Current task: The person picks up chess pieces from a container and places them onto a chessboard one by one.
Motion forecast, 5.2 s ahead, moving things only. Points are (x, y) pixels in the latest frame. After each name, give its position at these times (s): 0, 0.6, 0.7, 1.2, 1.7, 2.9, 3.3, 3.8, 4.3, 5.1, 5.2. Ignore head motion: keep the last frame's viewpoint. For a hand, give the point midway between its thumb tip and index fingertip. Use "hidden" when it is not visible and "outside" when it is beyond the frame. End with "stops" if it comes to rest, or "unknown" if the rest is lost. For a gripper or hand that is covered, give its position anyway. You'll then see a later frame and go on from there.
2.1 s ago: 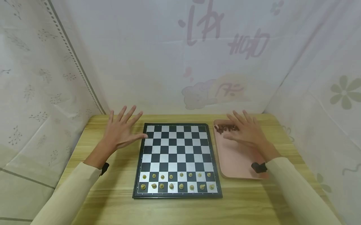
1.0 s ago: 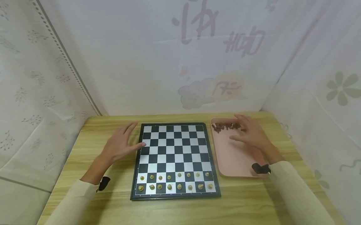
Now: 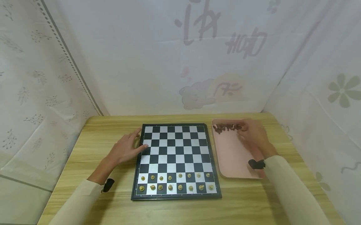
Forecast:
dark brown chess rook: hidden hidden hidden hidden hidden hidden hidden hidden (217, 124) (192, 120) (188, 120)
left hand: (150, 137) (150, 139) (150, 139) (150, 140) (150, 140) (147, 135) (146, 136) (145, 135) (145, 142) stops
right hand: (245, 127) (243, 127) (243, 128) (243, 131) (239, 131) (238, 131) (238, 130) (234, 125) (223, 123) (198, 121) (194, 121)

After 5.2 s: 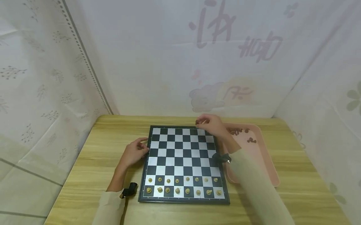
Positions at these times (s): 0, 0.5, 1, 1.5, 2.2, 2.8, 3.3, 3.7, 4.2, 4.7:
dark brown chess rook: (197, 122) (181, 124) (171, 126) (164, 127) (158, 128) stops
right hand: (202, 124) (186, 126) (176, 127) (169, 128) (163, 130) (162, 130) (171, 127) (194, 121) (229, 124) (254, 128)

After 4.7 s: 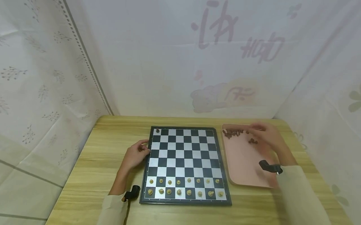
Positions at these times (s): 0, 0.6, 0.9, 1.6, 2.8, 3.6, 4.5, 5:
dark brown chess rook: hidden hidden hidden hidden hidden (232, 134) (218, 129) (210, 129)
right hand: (255, 129) (261, 132) (259, 136) (248, 138) (242, 139) (239, 136) (223, 129) (216, 127)

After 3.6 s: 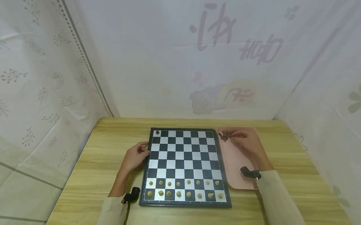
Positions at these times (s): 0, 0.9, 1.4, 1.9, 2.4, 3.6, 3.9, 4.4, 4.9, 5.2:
dark brown chess rook: (232, 136) (218, 130) (209, 130) (209, 131) stops
right hand: (240, 137) (223, 130) (216, 129) (215, 129) (216, 130) (222, 130) (232, 131) (237, 134) (233, 135) (232, 136)

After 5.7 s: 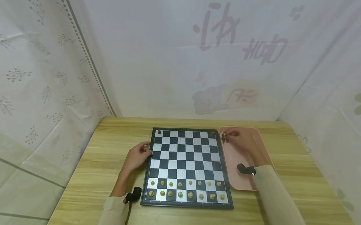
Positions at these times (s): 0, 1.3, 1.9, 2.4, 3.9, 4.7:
dark brown chess knight: (225, 134) (212, 125) (195, 125) (183, 125) (167, 132) (166, 133)
right hand: (233, 136) (219, 126) (202, 125) (189, 127) (174, 133) (194, 130)

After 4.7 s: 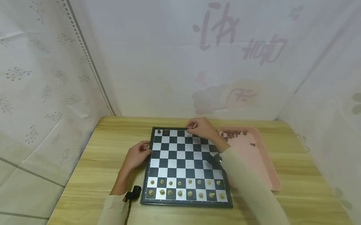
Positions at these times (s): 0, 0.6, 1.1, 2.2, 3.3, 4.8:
right hand: (193, 129) (222, 129) (249, 127) (243, 133) (241, 134) (244, 131)

